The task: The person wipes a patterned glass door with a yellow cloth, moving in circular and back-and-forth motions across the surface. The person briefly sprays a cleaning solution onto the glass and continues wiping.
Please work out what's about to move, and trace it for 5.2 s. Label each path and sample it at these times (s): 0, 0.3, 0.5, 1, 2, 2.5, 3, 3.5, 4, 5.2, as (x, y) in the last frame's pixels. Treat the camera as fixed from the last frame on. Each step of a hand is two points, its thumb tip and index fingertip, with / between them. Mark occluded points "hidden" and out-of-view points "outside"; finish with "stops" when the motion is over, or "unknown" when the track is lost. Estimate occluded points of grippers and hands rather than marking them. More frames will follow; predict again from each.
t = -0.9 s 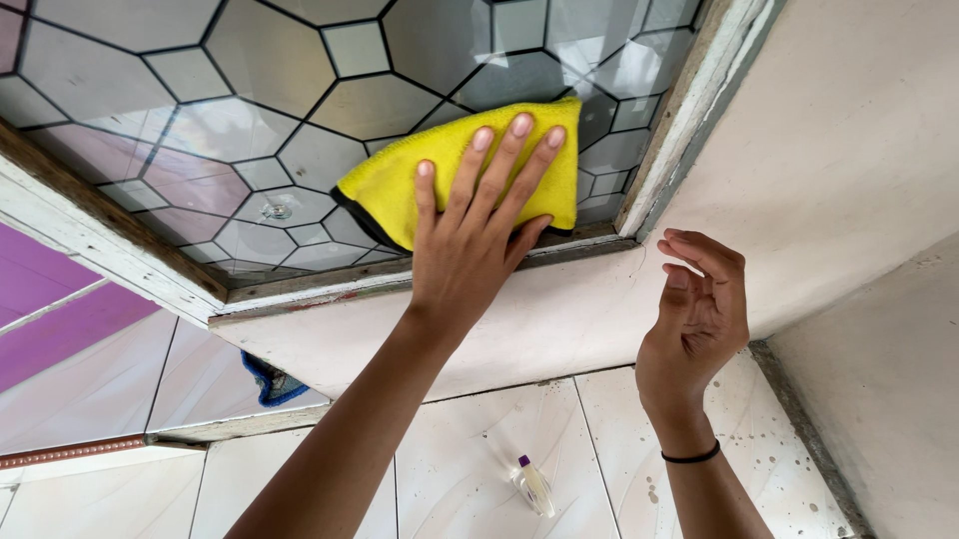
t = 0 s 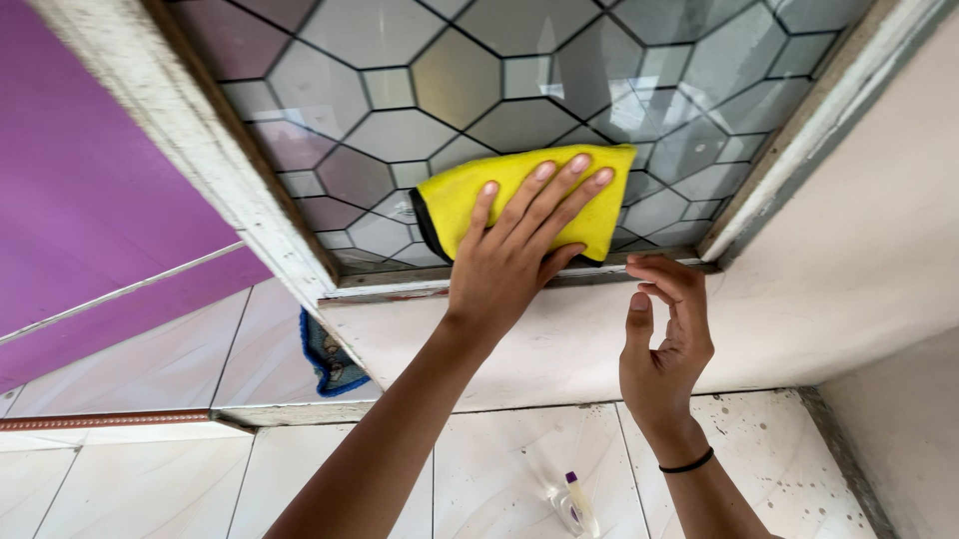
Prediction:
yellow cloth with black trim: (521, 204) (429, 209) (422, 208) (453, 168) (423, 133) (474, 91) (563, 25) (566, 58) (574, 67) (547, 155)
left hand: (582, 249)/(599, 181) (500, 244)/(484, 178) (477, 237)/(461, 178) (375, 252)/(363, 187) (349, 254)/(334, 203) (350, 246)/(337, 191) (361, 262)/(349, 207) (433, 264)/(428, 205) (435, 262)/(424, 208) (428, 258)/(414, 200)
right hand: (637, 290)/(635, 269) (539, 318)/(532, 293) (470, 324)/(465, 278) (412, 241)/(413, 160) (365, 209)/(348, 134) (410, 180)/(409, 78) (454, 76)/outside (458, 143)/(515, 22) (472, 149)/(520, 36) (466, 219)/(528, 141)

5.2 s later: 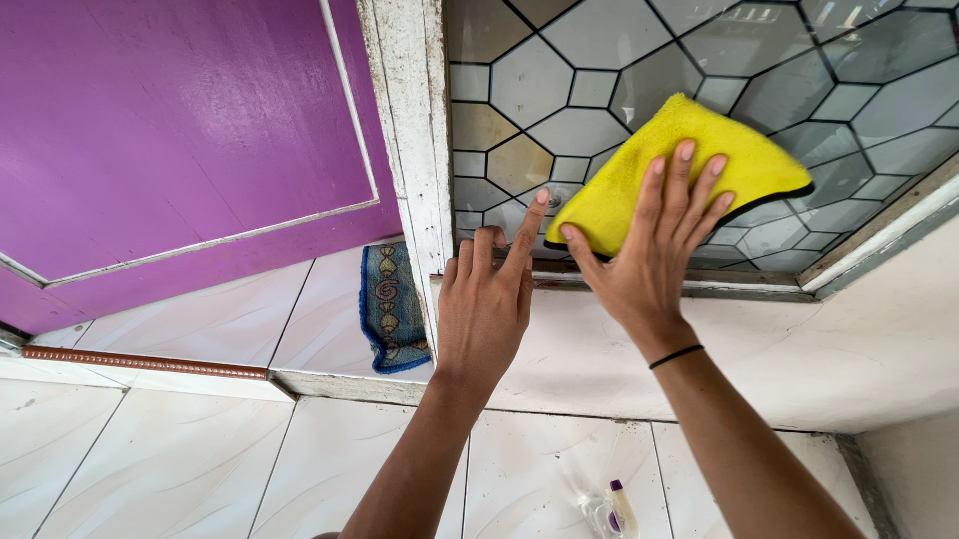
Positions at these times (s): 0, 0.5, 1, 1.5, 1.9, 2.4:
yellow cloth with black trim: (679, 174) (705, 142) (714, 152) (676, 195) (673, 184) (776, 177)
right hand: (567, 229)/(664, 156) (586, 184)/(707, 132) (605, 182)/(712, 135) (571, 228)/(680, 172) (566, 206)/(685, 161) (704, 210)/(773, 165)

